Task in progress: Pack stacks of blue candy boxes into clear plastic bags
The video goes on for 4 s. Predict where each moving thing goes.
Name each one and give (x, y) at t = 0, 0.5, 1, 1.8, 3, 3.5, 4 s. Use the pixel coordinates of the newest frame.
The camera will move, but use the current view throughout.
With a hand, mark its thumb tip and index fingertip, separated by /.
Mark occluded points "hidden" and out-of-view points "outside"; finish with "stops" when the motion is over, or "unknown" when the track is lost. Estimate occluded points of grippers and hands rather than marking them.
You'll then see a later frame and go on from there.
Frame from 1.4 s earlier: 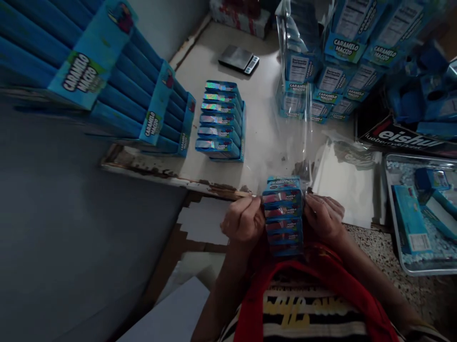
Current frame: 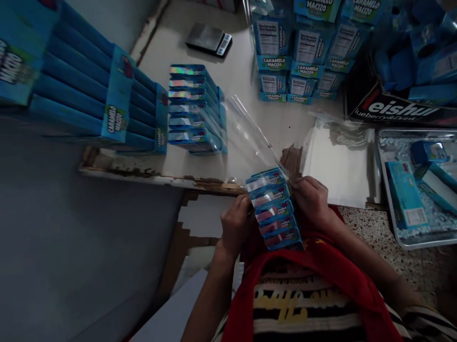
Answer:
stack of blue candy boxes: (274, 210) (284, 210) (279, 209) (276, 213) stops
clear plastic bag: (239, 147) (269, 161) (267, 165) (269, 162) (270, 169) (269, 169) (275, 173)
left hand: (253, 203)/(255, 204) (269, 216)/(270, 213) (263, 218)/(266, 216) (262, 222)/(265, 212) (251, 215)/(253, 217) (249, 218)/(250, 222) (252, 229)/(257, 230)
right hand: (294, 188)/(291, 194) (307, 205)/(303, 210) (307, 182)/(308, 176) (290, 106)/(295, 115) (300, 210)/(299, 215) (298, 216)/(299, 221) (298, 224)/(297, 223)

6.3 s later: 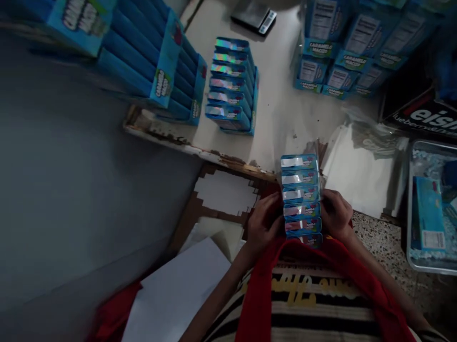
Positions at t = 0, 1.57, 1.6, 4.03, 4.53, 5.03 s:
stack of blue candy boxes: (301, 199) (298, 196) (298, 196) outside outside outside
clear plastic bag: (300, 179) (298, 193) (298, 193) outside outside outside
stack of blue candy boxes: (231, 85) (231, 85) (231, 85) (231, 85) (231, 85) (246, 102)
left hand: (282, 214)/(278, 196) (281, 246)/(281, 230) (281, 245)/(281, 223) unknown
right hand: (320, 199)/(319, 194) (325, 248)/(324, 240) (325, 247)/(321, 234) (346, 156)/(337, 154) (369, 189)/(368, 187) (351, 211)/(345, 201)

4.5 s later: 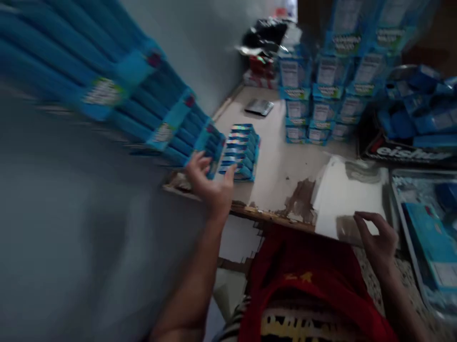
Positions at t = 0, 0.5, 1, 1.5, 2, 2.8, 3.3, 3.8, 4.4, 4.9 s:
stack of blue candy boxes: (240, 152) (246, 161) (283, 210) (281, 221) (285, 231) (288, 225) stops
clear plastic bag: hidden hidden hidden (351, 210) (338, 217) (302, 139) (301, 163) stops
left hand: (238, 154)/(206, 142) (257, 187)/(208, 162) (277, 233)/(250, 214) (281, 249)/(281, 229) (280, 268)/(273, 229) (290, 158)/(285, 161) (286, 174)/(286, 177) (283, 184)/(281, 188) (273, 188)/(276, 189) (272, 200)/(277, 194)
right hand: (356, 218)/(356, 216) (351, 245)/(345, 234) (355, 239)/(352, 241) (361, 220)/(375, 232) (341, 225)/(339, 228) (292, 163)/(288, 165) (312, 181)/(310, 182) (309, 190)/(307, 193) (310, 190)/(307, 193) (310, 199)/(305, 202)

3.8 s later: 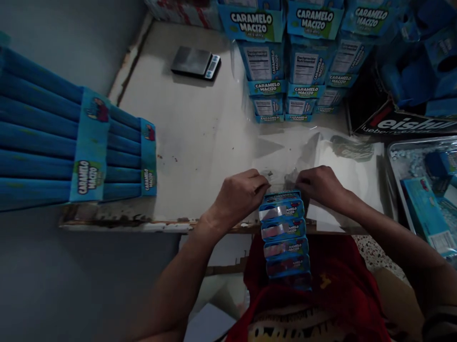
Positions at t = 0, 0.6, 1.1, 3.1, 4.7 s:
stack of blue candy boxes: (285, 238) (285, 238) (290, 240) (286, 218) hidden
clear plastic bag: (281, 157) (281, 164) (285, 162) (286, 222) hidden
left hand: (266, 185)/(265, 189) (255, 202)/(260, 203) (258, 219)/(265, 213) (286, 274)/(271, 246) unknown
right hand: (301, 184)/(299, 189) (306, 192)/(303, 196) (310, 207)/(305, 210) (314, 269)/(305, 248) (332, 245)/(324, 237)

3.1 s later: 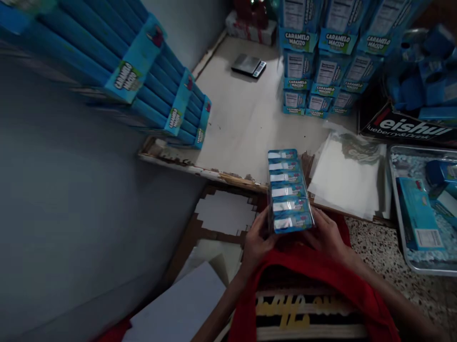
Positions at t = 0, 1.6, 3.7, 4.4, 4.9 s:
stack of blue candy boxes: (288, 191) outside hidden hidden hidden
clear plastic bag: (288, 189) outside hidden hidden hidden
stack of blue candy boxes: (25, 13) (25, 13) hidden (275, 190) (285, 206)
clear plastic bag: hidden hidden hidden (340, 190) (292, 132)
left hand: (280, 231)/(272, 210) outside unknown
right hand: (303, 228)/(299, 205) (322, 211)/(317, 208) (346, 216)/(340, 213) (349, 191)/(349, 194) (286, 148)/(286, 151)

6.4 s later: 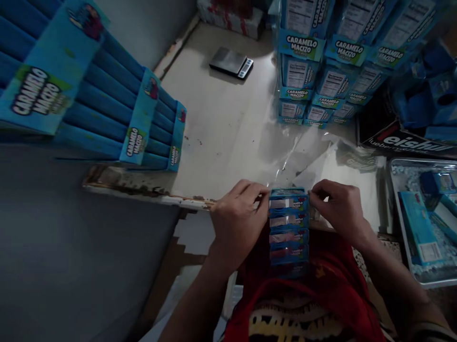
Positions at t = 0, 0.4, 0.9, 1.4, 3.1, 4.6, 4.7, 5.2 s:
stack of blue candy boxes: (288, 230) (290, 227) (290, 228) (293, 238) (292, 239) (298, 210) stops
clear plastic bag: (293, 160) (290, 157) (281, 165) (293, 187) (294, 239) (299, 212) (299, 212) (295, 210)
left hand: (264, 189)/(268, 194) (262, 200)/(268, 199) (263, 199)/(262, 206) (276, 220)/(277, 226) unknown
right hand: (315, 192)/(313, 196) (315, 203)/(310, 208) (310, 201)/(305, 205) (321, 223)/(319, 231) (327, 274)/(331, 280) (318, 257)/(322, 221) (322, 261)/(330, 224) (289, 253)/(281, 228)

